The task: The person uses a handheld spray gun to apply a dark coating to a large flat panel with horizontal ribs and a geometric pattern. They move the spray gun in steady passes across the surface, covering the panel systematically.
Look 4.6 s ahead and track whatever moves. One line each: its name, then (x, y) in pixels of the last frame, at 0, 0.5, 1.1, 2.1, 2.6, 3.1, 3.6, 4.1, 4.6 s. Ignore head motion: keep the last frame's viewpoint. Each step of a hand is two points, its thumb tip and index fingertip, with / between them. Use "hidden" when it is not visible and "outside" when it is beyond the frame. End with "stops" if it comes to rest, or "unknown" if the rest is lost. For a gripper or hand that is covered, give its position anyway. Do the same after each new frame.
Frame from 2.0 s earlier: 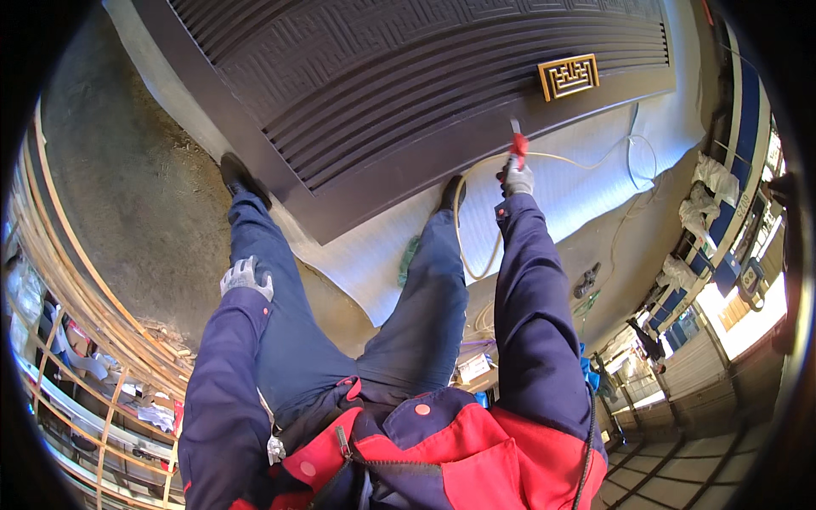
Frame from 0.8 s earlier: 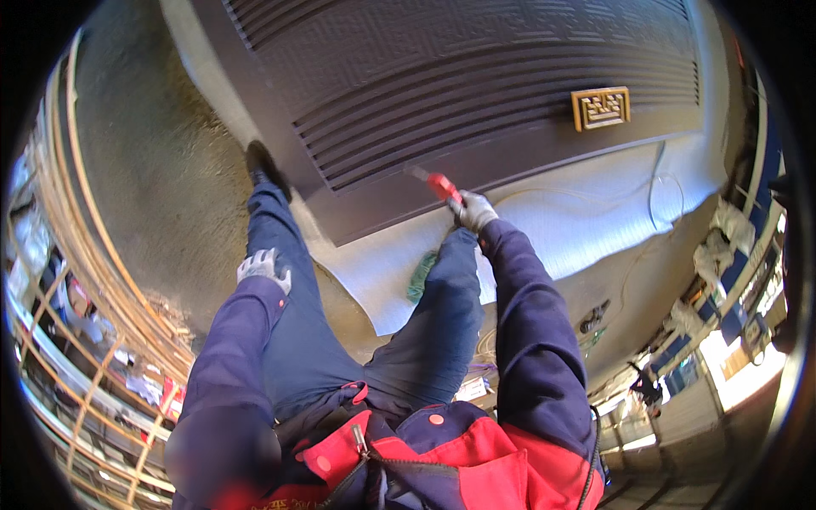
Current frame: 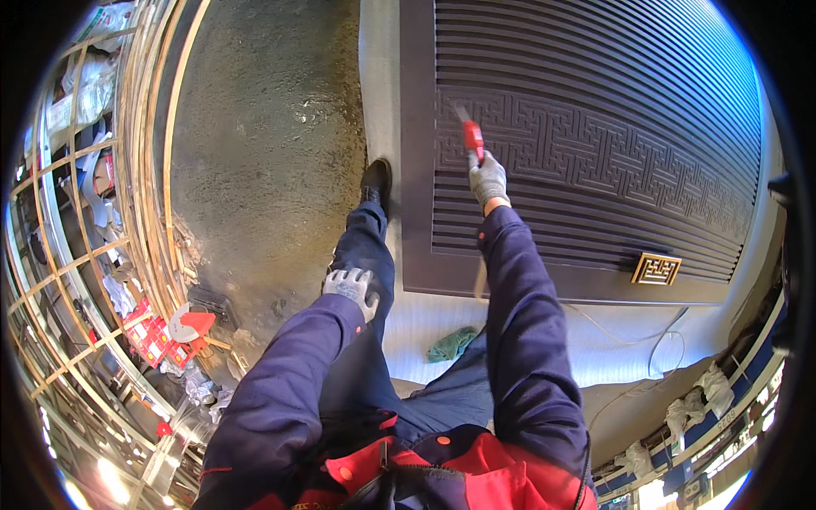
red spray gun with hose: (473, 139) (428, 122) (333, 99) (292, 230) (328, 199) (257, 221) (226, 159) (333, 75) (322, 9)
left hand: (373, 297)/(366, 272) (372, 288)/(365, 264) (355, 272)/(352, 248) (372, 255)/(370, 239) (368, 284)/(363, 264) (315, 349)/(308, 330) (272, 297)/(273, 283) (274, 281)/(274, 269) (237, 206)/(237, 188)
right hand: (474, 150)/(480, 159) (428, 134)/(443, 139) (336, 107)/(353, 108) (292, 225)/(309, 218) (328, 202)/(342, 195) (259, 227)/(273, 217) (228, 179)/(240, 173) (325, 88)/(334, 104) (310, 25)/(325, 30)

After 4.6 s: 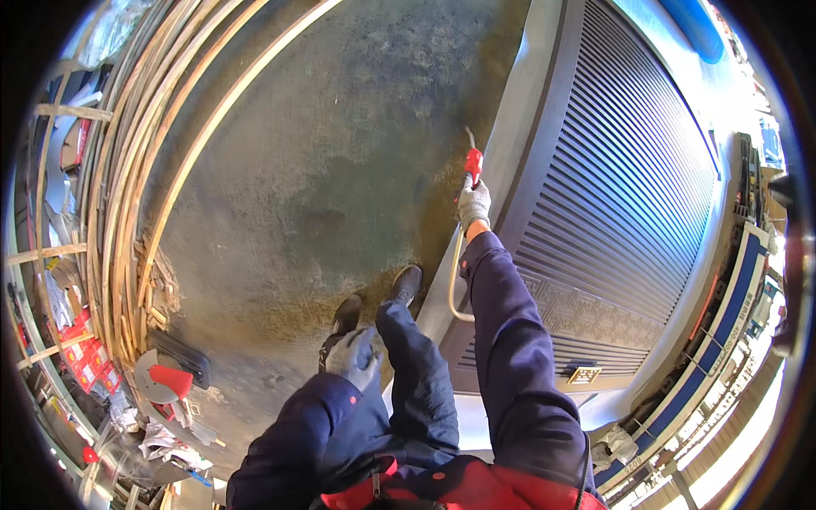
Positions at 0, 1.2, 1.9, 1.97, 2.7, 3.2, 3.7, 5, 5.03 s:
red spray gun with hose: (474, 164) (554, 245) (556, 239) (554, 229) (562, 164) (580, 260) (599, 262) (591, 136) (593, 136)
left hand: (377, 356)/(369, 333) (410, 254)/(406, 235) (499, 277)/(496, 261) (501, 277)/(498, 261) (480, 268)/(478, 250) (482, 265)/(476, 253) (488, 264)/(482, 253) (565, 255)/(561, 249) (567, 253)/(563, 247)
right hand: (460, 176)/(463, 184) (550, 263)/(536, 264) (560, 244)/(545, 249) (554, 234)/(540, 242) (565, 172)/(550, 177) (579, 266)/(567, 264) (598, 262)/(585, 258) (597, 142)/(585, 149) (599, 141)/(588, 148)

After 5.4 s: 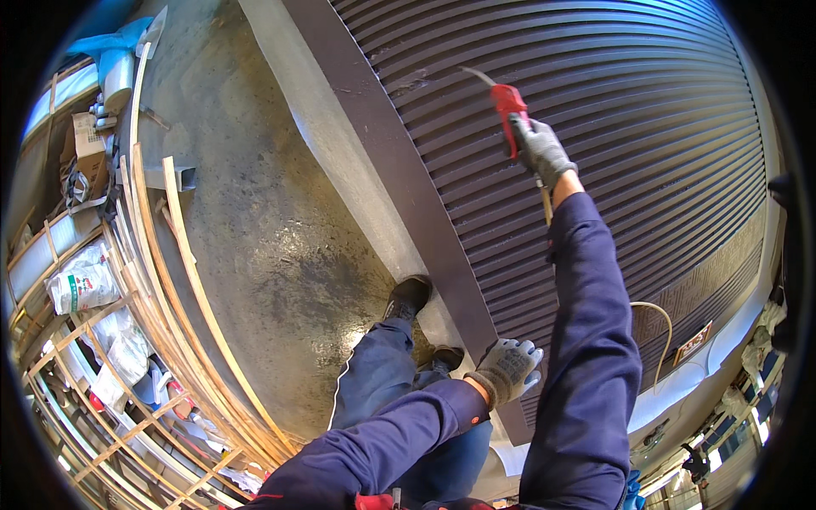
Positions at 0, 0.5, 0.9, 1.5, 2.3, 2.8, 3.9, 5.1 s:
red spray gun with hose: (509, 105) (487, 103) (473, 102) (513, 180) (526, 190) (630, 106) (471, 108) (450, 43)
left hand: (533, 375)/(533, 358) (529, 372)/(527, 356) (529, 372)/(534, 365) (506, 395)/(506, 386) (497, 411)/(495, 396) (503, 394)/(507, 374) (490, 373)/(487, 361) (515, 348)/(518, 327)
right hand: (516, 112)/(515, 131) (502, 117)/(497, 132) (475, 119)/(478, 133) (509, 199)/(500, 211) (531, 209)/(526, 221) (625, 110)/(611, 127) (474, 122)/(478, 137) (452, 55)/(462, 68)

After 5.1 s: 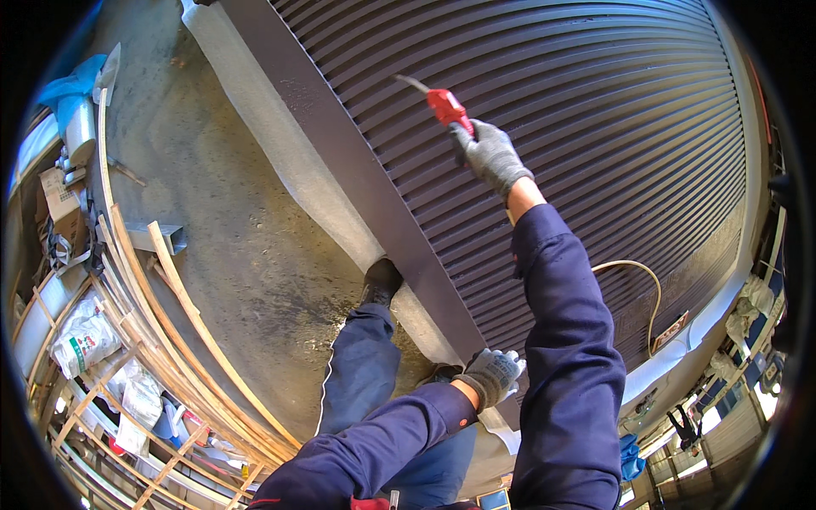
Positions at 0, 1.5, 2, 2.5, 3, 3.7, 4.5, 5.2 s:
red spray gun with hose: (447, 108) (367, 100) (448, 114) (448, 147) (636, 86) outside outside outside
left hand: (510, 388)/(512, 369) (506, 377)/(504, 366) (506, 376)/(504, 362) (499, 367)/(498, 351) (468, 368)/(472, 337) (483, 345)/(485, 321) (467, 336)/(469, 317) (465, 312)/(464, 301)
right hand: (451, 128)/(459, 135) (375, 117)/(387, 122) (441, 142)/(437, 150) (452, 172)/(456, 187) (629, 94)/(609, 111) (441, 15)/(445, 30) (389, 4)/(395, 18) outside

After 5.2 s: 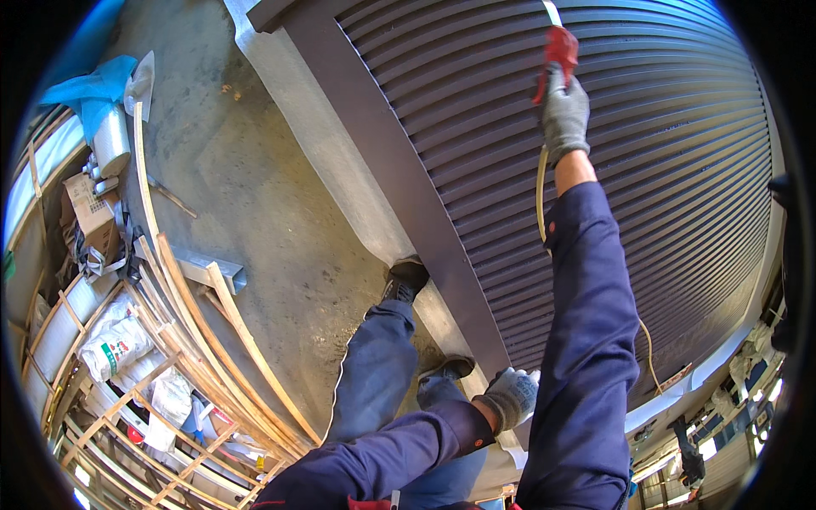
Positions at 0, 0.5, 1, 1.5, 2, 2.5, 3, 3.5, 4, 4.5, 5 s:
red spray gun with hose: (560, 52) (507, 48) (431, 24) (432, 46) (434, 163) (514, 238) (543, 68) (524, 43) outside (622, 72) (683, 223)
left hand: (526, 401)/(526, 391) (541, 393)/(546, 383) (541, 389)/(545, 378) (538, 385)/(544, 375) (538, 386)/(544, 376) (512, 407)/(511, 400) (517, 401)/(519, 392) (540, 381)/(539, 373) (540, 387)/(540, 377) (525, 393)/(525, 379) (511, 410)/(516, 391)
right hand: (539, 72)/(532, 86) (494, 65)/(497, 81) (431, 41)/(442, 53) (414, 69)/(424, 84) (446, 181)/(448, 189) (505, 264)/(498, 266) (554, 87)/(545, 104) (531, 57)/(520, 71) (421, 2)/(425, 20) (616, 71)/(597, 81) (674, 217)/(653, 212)

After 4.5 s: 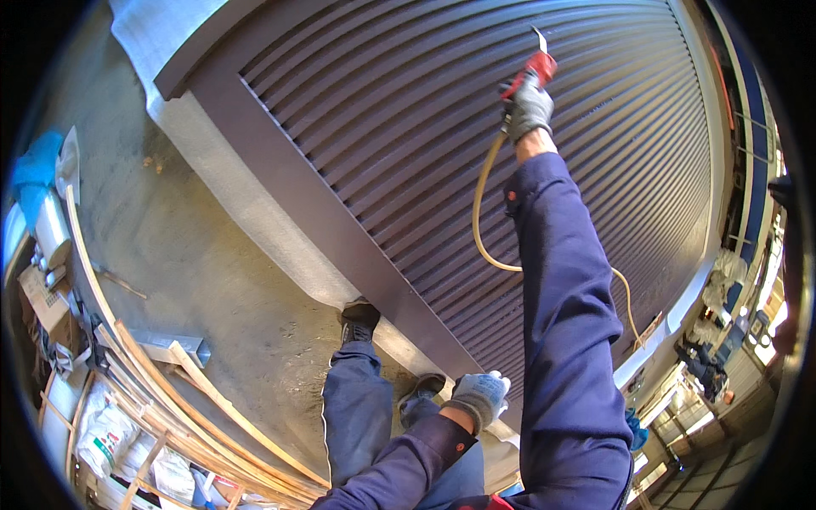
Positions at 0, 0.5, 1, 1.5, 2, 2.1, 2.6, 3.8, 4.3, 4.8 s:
red spray gun with hose: (538, 70) (622, 200) (556, 256) (537, 263) (532, 335) (566, 338) (539, 369) (501, 370) (511, 332) (498, 326)
left hand: (501, 400)/(497, 388) (493, 417)/(493, 399) (489, 414)/(486, 395) (484, 414)/(481, 396) (457, 478)/(456, 464) (447, 499)/(445, 483) (431, 497)/(428, 483) (438, 493)/(433, 478) stops
right hand: (532, 71)/(512, 84) (611, 198)/(589, 197) (572, 261)/(555, 269) (565, 272)/(547, 282) (545, 343)/(529, 349) (554, 344)/(534, 347) (532, 375)/(515, 377) (507, 375)/(499, 383) (501, 345)/(487, 350) (501, 337)/(486, 344)

